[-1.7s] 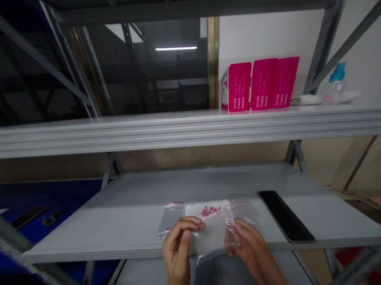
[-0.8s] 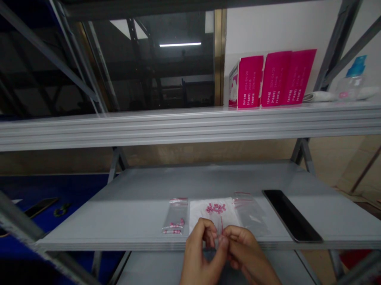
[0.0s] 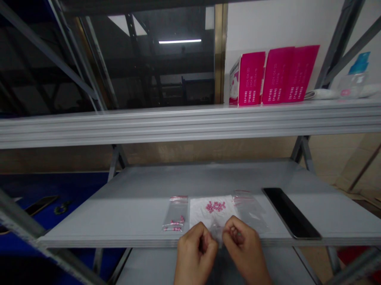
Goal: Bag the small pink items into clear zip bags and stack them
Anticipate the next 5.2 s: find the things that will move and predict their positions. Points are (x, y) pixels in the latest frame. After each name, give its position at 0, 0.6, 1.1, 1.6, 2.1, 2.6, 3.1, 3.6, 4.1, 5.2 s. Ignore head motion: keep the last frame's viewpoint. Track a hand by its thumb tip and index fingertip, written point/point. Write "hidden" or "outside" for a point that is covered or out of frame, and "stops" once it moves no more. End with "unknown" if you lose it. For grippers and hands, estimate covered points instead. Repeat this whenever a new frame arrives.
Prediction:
left hand: (207, 238)/(209, 251) (223, 256)/(216, 217) (219, 242)/(215, 219) (222, 240)/(216, 219) (222, 241)/(217, 222) (222, 240)/(216, 222) (220, 241)/(215, 222) (220, 241)/(215, 222) (220, 240)/(216, 221) (211, 229)/(212, 232)
right hand: (221, 232)/(227, 243) (221, 235)/(226, 243) (227, 209)/(225, 214) (228, 199)/(226, 206) (230, 205)/(226, 208) (226, 208)/(223, 210) (222, 215)/(219, 218) (226, 204)/(223, 209) (226, 207)/(224, 211) (220, 226)/(220, 222)

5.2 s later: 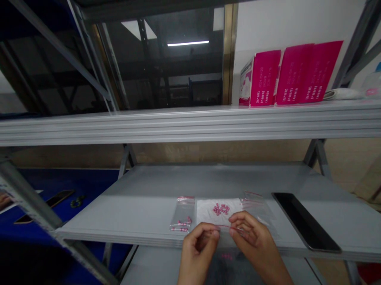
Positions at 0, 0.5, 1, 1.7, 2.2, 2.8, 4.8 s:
clear zip bag: (225, 243) (230, 248) (227, 243) (209, 227) (186, 212) stops
clear zip bag: hidden hidden hidden hidden hidden (261, 213) (231, 253)
left hand: (219, 232)/(220, 235) (223, 231)/(227, 240) (219, 227)/(222, 239) (200, 211)/(202, 215) (177, 196)/(178, 199) (253, 210)/(260, 204) unknown
right hand: (229, 230)/(229, 225) (227, 235)/(229, 237) (229, 233)/(229, 237) (214, 213)/(215, 222) (200, 201)/(197, 197) (270, 217)/(253, 203) (231, 250)/(234, 259)

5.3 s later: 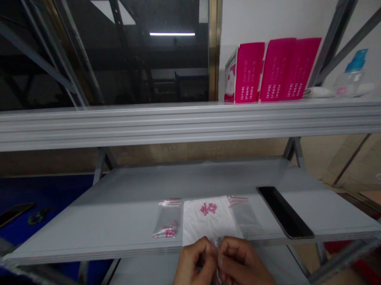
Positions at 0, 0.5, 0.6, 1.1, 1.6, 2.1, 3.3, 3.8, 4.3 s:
clear zip bag: (217, 260) (224, 263) (221, 265) (223, 266) (221, 265) (215, 249) stops
left hand: (217, 248)/(215, 272) (213, 263)/(210, 270) (226, 281)/(219, 241) outside/(229, 242) (224, 274)/(225, 246) (219, 251)/(213, 237) (216, 252)/(212, 238) stops
right hand: (211, 255)/(221, 266) (228, 257)/(240, 266) (228, 259)/(240, 268) (233, 263)/(244, 268) (229, 234)/(241, 259) (216, 210)/(216, 216) (212, 219)/(211, 222) (214, 210)/(209, 213) (213, 225)/(211, 229)

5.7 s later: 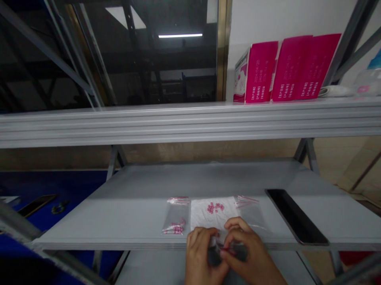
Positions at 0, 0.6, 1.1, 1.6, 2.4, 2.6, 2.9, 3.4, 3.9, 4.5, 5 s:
clear zip bag: (219, 251) (232, 254) (225, 256) (222, 260) (190, 244) (178, 230) (175, 214) stops
clear zip bag: hidden hidden hidden hidden hidden hidden hidden (250, 216) (253, 219) (238, 226) (219, 244)
left hand: (223, 251)/(220, 236) (223, 250)/(224, 241) (216, 238)/(220, 247) (216, 244)/(222, 251) (180, 229)/(184, 233) (167, 218)/(171, 221) (168, 194)/(171, 200) (195, 202)/(201, 197) (242, 219)/(247, 219) (221, 219)/(229, 221) (203, 234)/(203, 239)
right hand: (227, 253)/(224, 251) (237, 239)/(238, 237) (232, 242)/(231, 238) (222, 246)/(223, 252) (197, 228)/(197, 231) (184, 215)/(184, 220) (182, 195)/(181, 197) (264, 219)/(252, 210) (271, 228)/(262, 216) (271, 230)/(255, 239) (241, 242)/(236, 251)

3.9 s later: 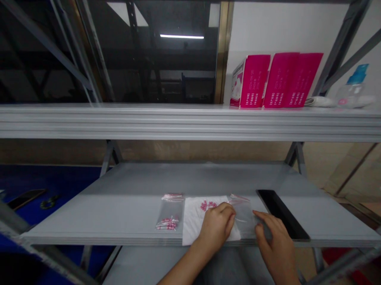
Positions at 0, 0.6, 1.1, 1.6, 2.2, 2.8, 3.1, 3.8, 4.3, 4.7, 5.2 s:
clear zip bag: (243, 216) (228, 221) (210, 238) (214, 246) (216, 250) (218, 250) (212, 253) (211, 249) (211, 246) stops
left hand: (232, 216)/(237, 216) (213, 214)/(219, 216) (195, 228)/(195, 233) (200, 240)/(205, 238) (219, 237)/(215, 252) (205, 247)/(202, 255) (220, 269)/(215, 226) (224, 259)/(214, 233) (224, 250)/(210, 232) (224, 250)/(211, 232) (222, 248)/(212, 232)
right hand: (258, 225)/(251, 213) (258, 225)/(244, 235) (230, 236)/(226, 245) (220, 251)/(225, 258) (216, 240)/(216, 252) (220, 244)/(229, 256) (220, 249)/(228, 254) (221, 206)/(220, 210) (216, 206)/(216, 211) (218, 205)/(217, 210) (218, 213)/(217, 217)

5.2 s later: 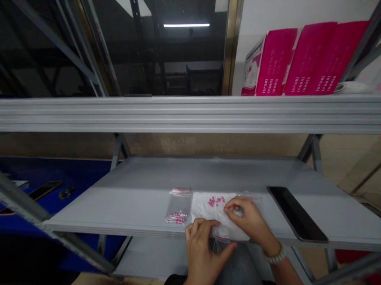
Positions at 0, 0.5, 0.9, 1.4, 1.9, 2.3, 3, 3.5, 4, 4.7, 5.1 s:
clear zip bag: (221, 241) (222, 242) (222, 242) (221, 241) (222, 241) (222, 242) (229, 256) (225, 254) (230, 241) (219, 246) (213, 243)
left hand: (231, 244)/(221, 227) (232, 247)/(221, 227) (231, 246)/(220, 227) (230, 246)/(220, 226) (230, 246)/(220, 226) (229, 246)/(222, 229) (218, 236)/(221, 245) (216, 236)/(217, 248) (225, 243)/(226, 233) (212, 232)/(215, 238) (205, 228)/(208, 232)
right hand: (226, 209)/(225, 213) (226, 203)/(224, 206) (227, 202)/(226, 205) (223, 218)/(222, 220) (226, 198)/(222, 202) (226, 229)/(225, 233) (237, 239)/(238, 241) (224, 240)/(226, 246) (226, 225)/(228, 234) (216, 233)/(218, 240) (212, 228)/(213, 235)

